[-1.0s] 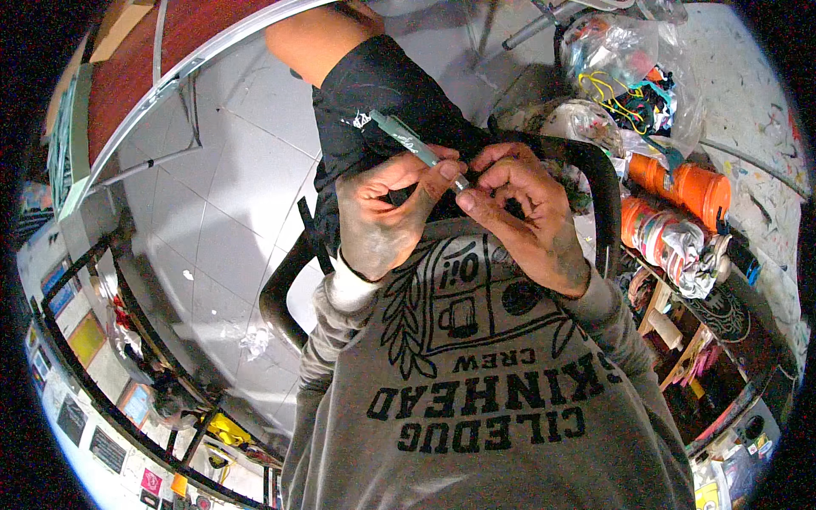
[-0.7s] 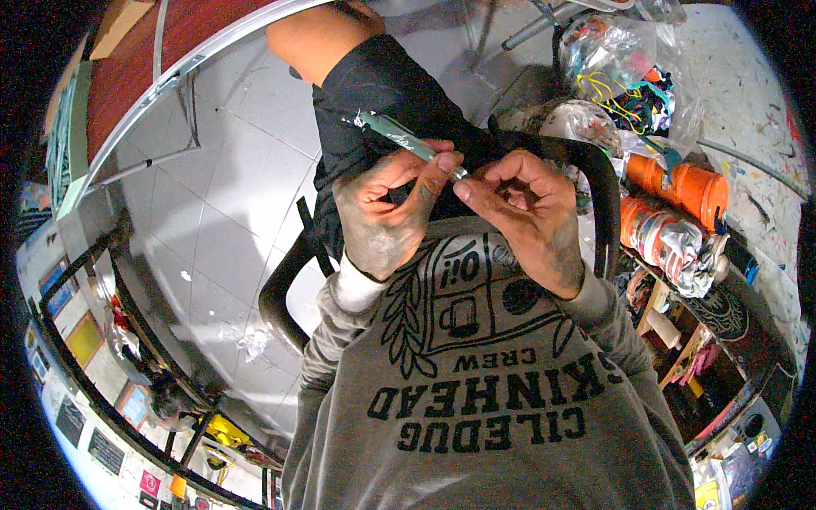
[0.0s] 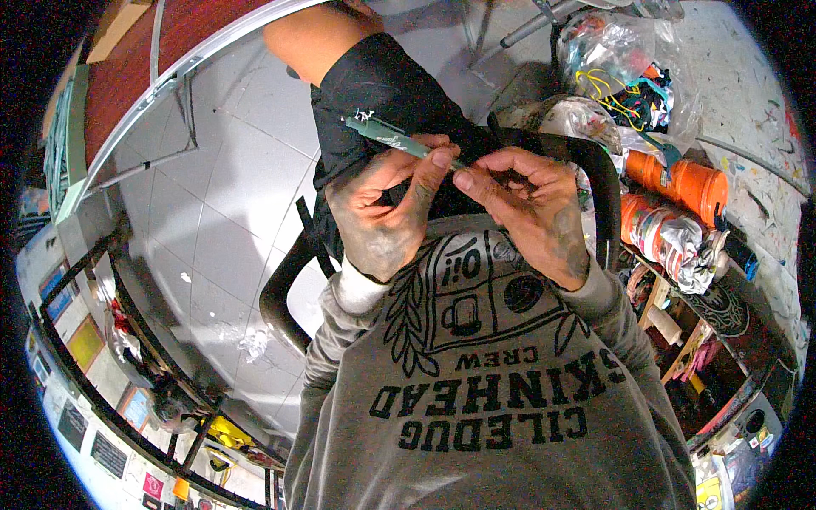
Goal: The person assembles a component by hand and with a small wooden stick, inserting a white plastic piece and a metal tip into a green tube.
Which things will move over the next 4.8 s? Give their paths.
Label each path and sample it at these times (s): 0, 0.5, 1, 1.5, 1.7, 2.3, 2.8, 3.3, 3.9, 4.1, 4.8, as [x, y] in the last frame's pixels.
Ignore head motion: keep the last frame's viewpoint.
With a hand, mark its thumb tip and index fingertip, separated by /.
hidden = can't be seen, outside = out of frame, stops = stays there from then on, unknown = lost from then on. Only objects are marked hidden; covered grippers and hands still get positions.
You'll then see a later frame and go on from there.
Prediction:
green pen tube with white logo: [403, 143] [400, 141] [395, 142] [393, 141] [392, 140] [390, 141] [390, 142] [391, 142] [402, 99] [414, 74] [456, 85]
left hand: [439, 157]/[441, 150] [438, 157]/[442, 154] [440, 162]/[437, 160] [435, 163]/[426, 155] [433, 160]/[427, 151] [431, 159]/[425, 150] [427, 158]/[422, 147] [428, 158]/[424, 145] [443, 134]/[439, 108] [468, 147]/[462, 116] [480, 159]/[486, 155]
right hand: [465, 183]/[472, 177] [463, 186]/[479, 184] [464, 187]/[484, 193] [465, 192]/[480, 198] [467, 196]/[482, 196] [465, 193]/[481, 198] [468, 191]/[485, 202] [472, 195]/[491, 200] [466, 195]/[465, 181] [471, 180]/[464, 171] [497, 137]/[500, 132]

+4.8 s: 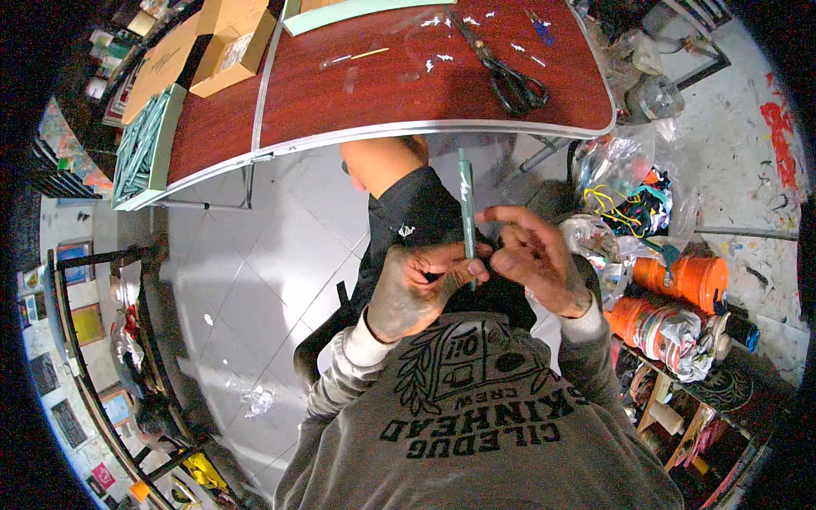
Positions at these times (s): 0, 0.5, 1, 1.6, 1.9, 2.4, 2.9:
green pen tube with white logo: [468, 218] [504, 174] [504, 165] [515, 179] [506, 164] [492, 134] [461, 105]
left hand: [478, 267]/[483, 265] [480, 274]/[489, 268] [500, 220]/[507, 234] [493, 241]/[498, 252] [485, 230]/[494, 240] [469, 205]/[474, 199] [438, 189]/[438, 161]
right hand: [491, 254]/[495, 250] [502, 190]/[493, 202] [497, 196]/[489, 192] [528, 135]/[515, 140] [514, 132]/[494, 157] [506, 112]/[491, 113] [443, 145]/[447, 134]

